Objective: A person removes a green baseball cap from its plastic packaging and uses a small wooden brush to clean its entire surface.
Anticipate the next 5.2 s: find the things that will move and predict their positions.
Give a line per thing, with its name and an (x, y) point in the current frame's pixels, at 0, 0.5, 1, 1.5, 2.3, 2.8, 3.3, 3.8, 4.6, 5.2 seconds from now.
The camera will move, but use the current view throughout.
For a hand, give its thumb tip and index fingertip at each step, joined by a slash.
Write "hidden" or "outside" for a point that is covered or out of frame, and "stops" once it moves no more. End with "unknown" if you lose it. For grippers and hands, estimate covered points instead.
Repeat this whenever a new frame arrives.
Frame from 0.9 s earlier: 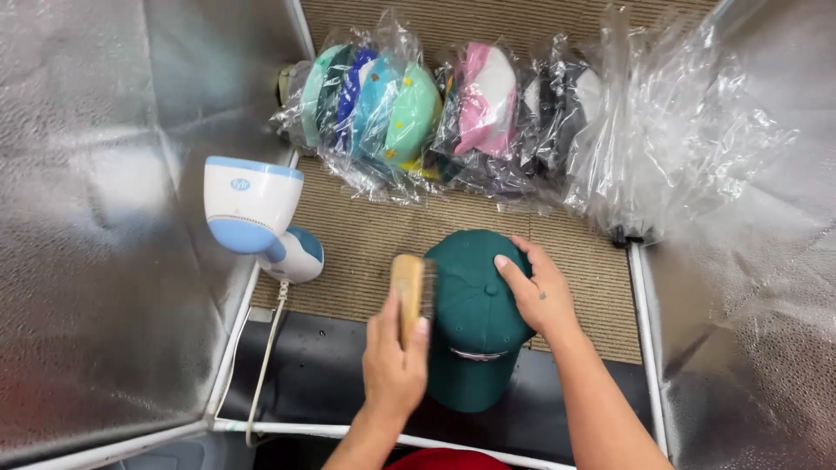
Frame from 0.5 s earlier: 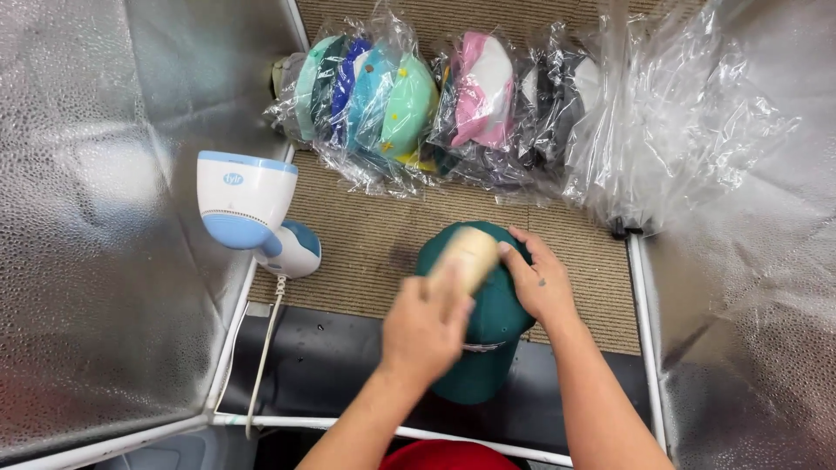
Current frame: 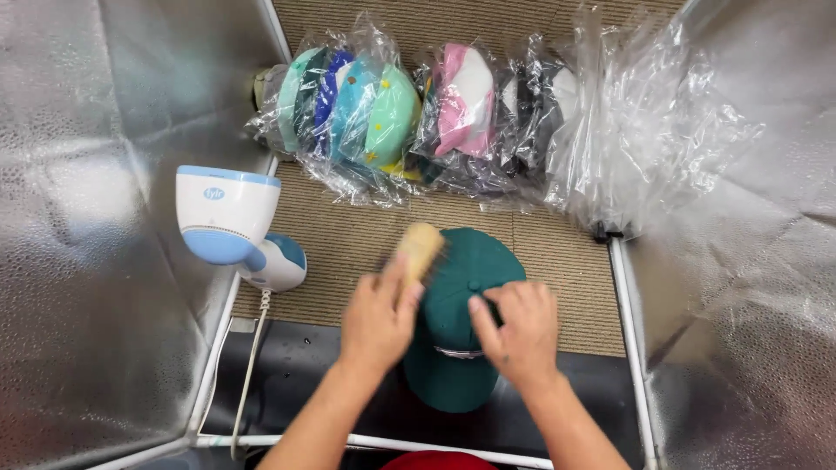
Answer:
small wooden brush: (414, 260) (487, 266) (501, 269) (495, 266) (436, 221) (444, 226) (419, 227) (389, 296) (464, 328) (468, 236)
left hand: (424, 297)/(413, 259) (465, 284)/(476, 263) (479, 271)/(487, 252) (475, 269)/(483, 248) (443, 214)/(444, 203) (452, 216)/(444, 217) (421, 241)/(419, 225) (392, 316)/(380, 295) (457, 348)/(449, 316) (476, 353)/(470, 326)
right hand: (480, 297)/(491, 297) (471, 336)/(480, 315) (472, 331)/(481, 312) (470, 332)/(479, 313) (471, 329)/(480, 312) (470, 328)/(478, 312) (474, 331)/(482, 314) (475, 327)/(483, 312) (467, 359)/(469, 316) (475, 254)/(482, 241)

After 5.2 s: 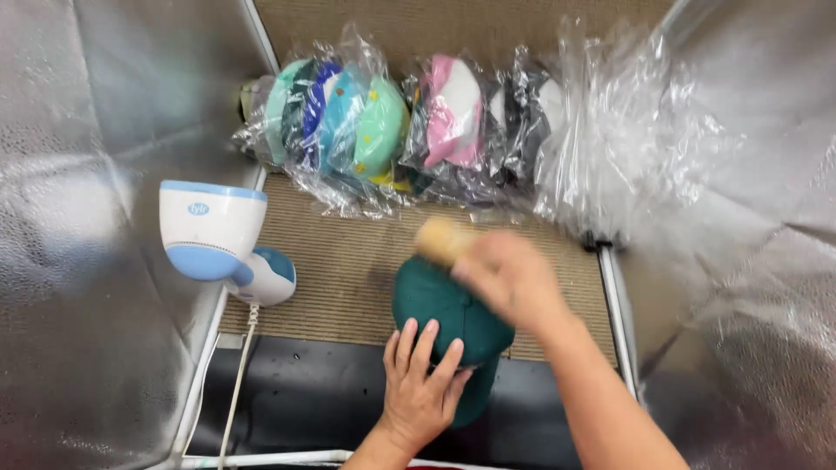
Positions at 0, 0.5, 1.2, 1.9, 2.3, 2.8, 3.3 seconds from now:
small wooden brush: (457, 249) (520, 241) (480, 298) (540, 320) (525, 291) (540, 271) (529, 275)
left hand: (467, 368)/(461, 341) (454, 355)/(450, 331) (441, 249)/(444, 238) (438, 247)/(440, 236) stops
right hand: (465, 268)/(472, 253) (511, 260)/(512, 247) (498, 325)/(505, 288) (535, 335)/(543, 309) (527, 301)/(528, 294) (527, 299)/(537, 274) (527, 279)/(532, 265)

